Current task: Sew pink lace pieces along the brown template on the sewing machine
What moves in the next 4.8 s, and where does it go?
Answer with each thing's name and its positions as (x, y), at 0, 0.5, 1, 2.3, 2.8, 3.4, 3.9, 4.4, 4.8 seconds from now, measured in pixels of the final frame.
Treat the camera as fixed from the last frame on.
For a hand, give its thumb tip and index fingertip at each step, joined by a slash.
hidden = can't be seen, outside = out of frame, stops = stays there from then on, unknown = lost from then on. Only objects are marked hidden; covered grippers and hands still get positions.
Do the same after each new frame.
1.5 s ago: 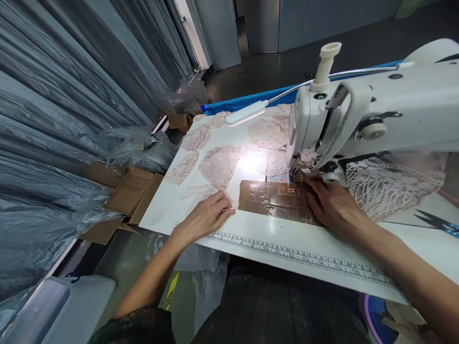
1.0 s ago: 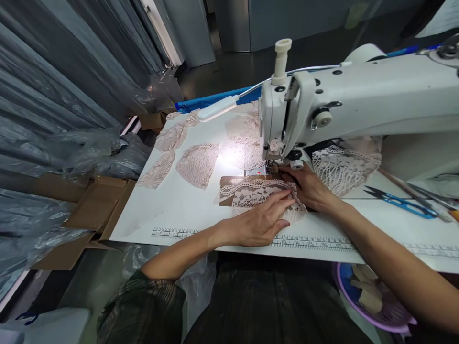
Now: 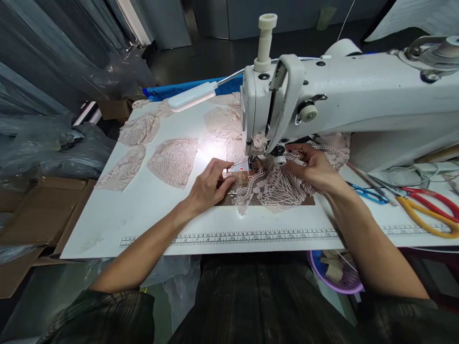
pink lace piece: (274, 187) (273, 186) (228, 204) (224, 177) (226, 176) (228, 179) stops
left hand: (237, 183)/(238, 171) (255, 214)/(257, 195) (221, 163)/(231, 173) (238, 180)/(236, 182) (241, 195)/(245, 194) (244, 197)/(249, 196) (246, 204)/(248, 194) (246, 201)/(247, 179) (246, 201)/(248, 179)
right hand: (281, 165)/(284, 152) (273, 170)/(273, 168) (237, 185)/(231, 181) (269, 185)/(258, 187) (269, 183)/(255, 182) (259, 185)/(247, 177) (263, 194)/(246, 188) stops

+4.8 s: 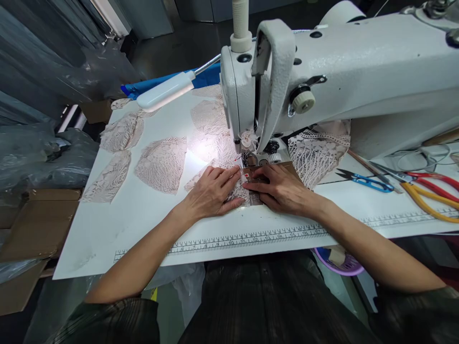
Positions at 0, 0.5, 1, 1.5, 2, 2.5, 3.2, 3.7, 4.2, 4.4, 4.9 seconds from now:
pink lace piece: (219, 182) (219, 182) (219, 178) (219, 177) (218, 178) (219, 178) (218, 176) (219, 173) (220, 171) (220, 171) (222, 166)
left hand: (243, 202)/(243, 178) (242, 200)/(242, 178) (243, 192)/(244, 173) (241, 188)/(245, 171) (243, 189)/(244, 172) (245, 191)/(244, 173) (245, 192)/(245, 175) (243, 185)/(244, 168) (245, 178)/(241, 161) (243, 188)/(242, 170) (227, 163)/(229, 163)
right hand: (258, 194)/(244, 188) (258, 195)/(244, 188) (258, 191)/(243, 184) (258, 190)/(244, 182) (257, 190)/(243, 182) (257, 190)/(242, 182) (257, 190)/(243, 181) (256, 182)/(243, 175) (262, 172)/(255, 167) (267, 167)/(267, 171) (256, 185)/(244, 178)

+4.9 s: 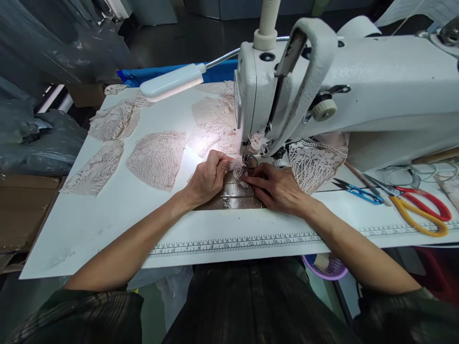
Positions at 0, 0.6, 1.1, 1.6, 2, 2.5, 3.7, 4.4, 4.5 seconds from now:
pink lace piece: (222, 166) (223, 163) (223, 165) (223, 168) (224, 165) (228, 162) (220, 157) (220, 159) (221, 162)
blue thread snips: (361, 193) (361, 193) (361, 193) (361, 193) (361, 193) (355, 191) (248, 172) (247, 169) (250, 183)
left hand: (228, 164)/(230, 164) (236, 181)/(242, 180) (239, 189)/(242, 189) (239, 189)/(242, 189) (240, 190)/(243, 190) (241, 183)/(244, 164) (236, 172)/(230, 152) (236, 176)/(229, 151) (238, 187)/(236, 161)
right hand: (255, 188)/(243, 180) (257, 194)/(242, 188) (258, 195)/(243, 192) (260, 188)/(244, 186) (265, 185)/(248, 182) (358, 198)/(351, 187) (246, 174)/(248, 173) (244, 174)/(247, 174) (250, 189)/(249, 183)

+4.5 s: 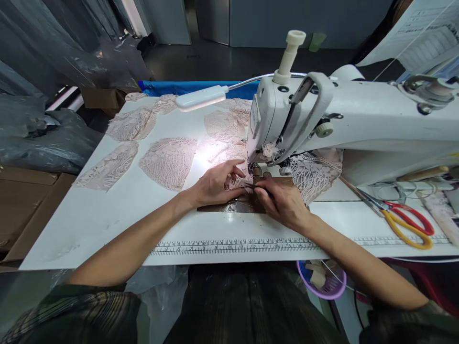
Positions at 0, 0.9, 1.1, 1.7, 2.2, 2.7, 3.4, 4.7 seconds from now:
blue thread snips: (255, 188) (275, 210) stops
left hand: (245, 190)/(245, 167) (244, 191)/(244, 193) (243, 188)/(245, 191) (245, 193)/(244, 195) (244, 195)/(245, 197) (247, 203)/(249, 195) (246, 198)/(249, 186) (243, 192)/(249, 174)
right hand: (257, 192)/(255, 188) (262, 187)/(248, 182) (263, 185)/(250, 179) (263, 187)/(249, 181) (263, 188)/(248, 184) (262, 191)/(248, 188) (259, 186)/(249, 178) (267, 174)/(266, 173)

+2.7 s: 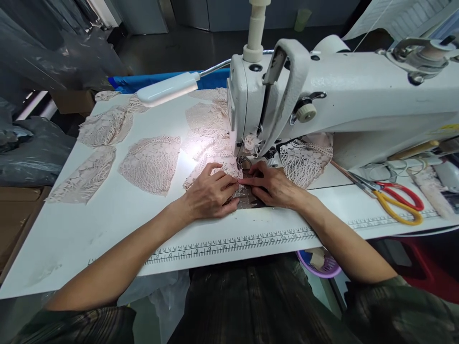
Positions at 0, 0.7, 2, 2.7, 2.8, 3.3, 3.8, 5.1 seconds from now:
pink lace piece: (217, 172) (218, 169) (213, 163) (217, 129) (218, 125) (214, 132) stops
pink lace piece: (151, 163) (151, 163) (151, 163) (151, 163) (151, 163) (151, 163) (152, 168) (105, 235)
left hand: (238, 200)/(240, 191) (237, 195)/(239, 181) (233, 188)/(238, 169) unknown
right hand: (252, 186)/(239, 183) (250, 181)/(238, 174) (256, 168)/(256, 166) (259, 175)/(259, 177) (259, 176)/(257, 177) (254, 182)/(249, 166) (252, 182)/(244, 171) (252, 190)/(246, 187)

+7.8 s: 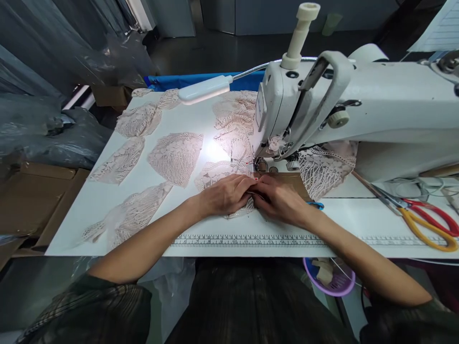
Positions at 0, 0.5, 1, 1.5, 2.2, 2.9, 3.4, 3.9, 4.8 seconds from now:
left hand: (251, 196)/(259, 189) (249, 193)/(254, 193) (250, 195)/(249, 196) (248, 193)/(250, 196) (247, 195)/(251, 196) (245, 190)/(250, 182) (246, 193)/(250, 181) (249, 190)/(254, 179) (251, 187)/(254, 176)
right hand: (257, 195)/(251, 195) (265, 185)/(254, 176) (262, 188)/(251, 178) (266, 186)/(253, 177) (267, 194)/(252, 192) (264, 197)/(251, 192) (263, 198)/(251, 192) (262, 195)/(252, 190) (265, 191)/(253, 188)

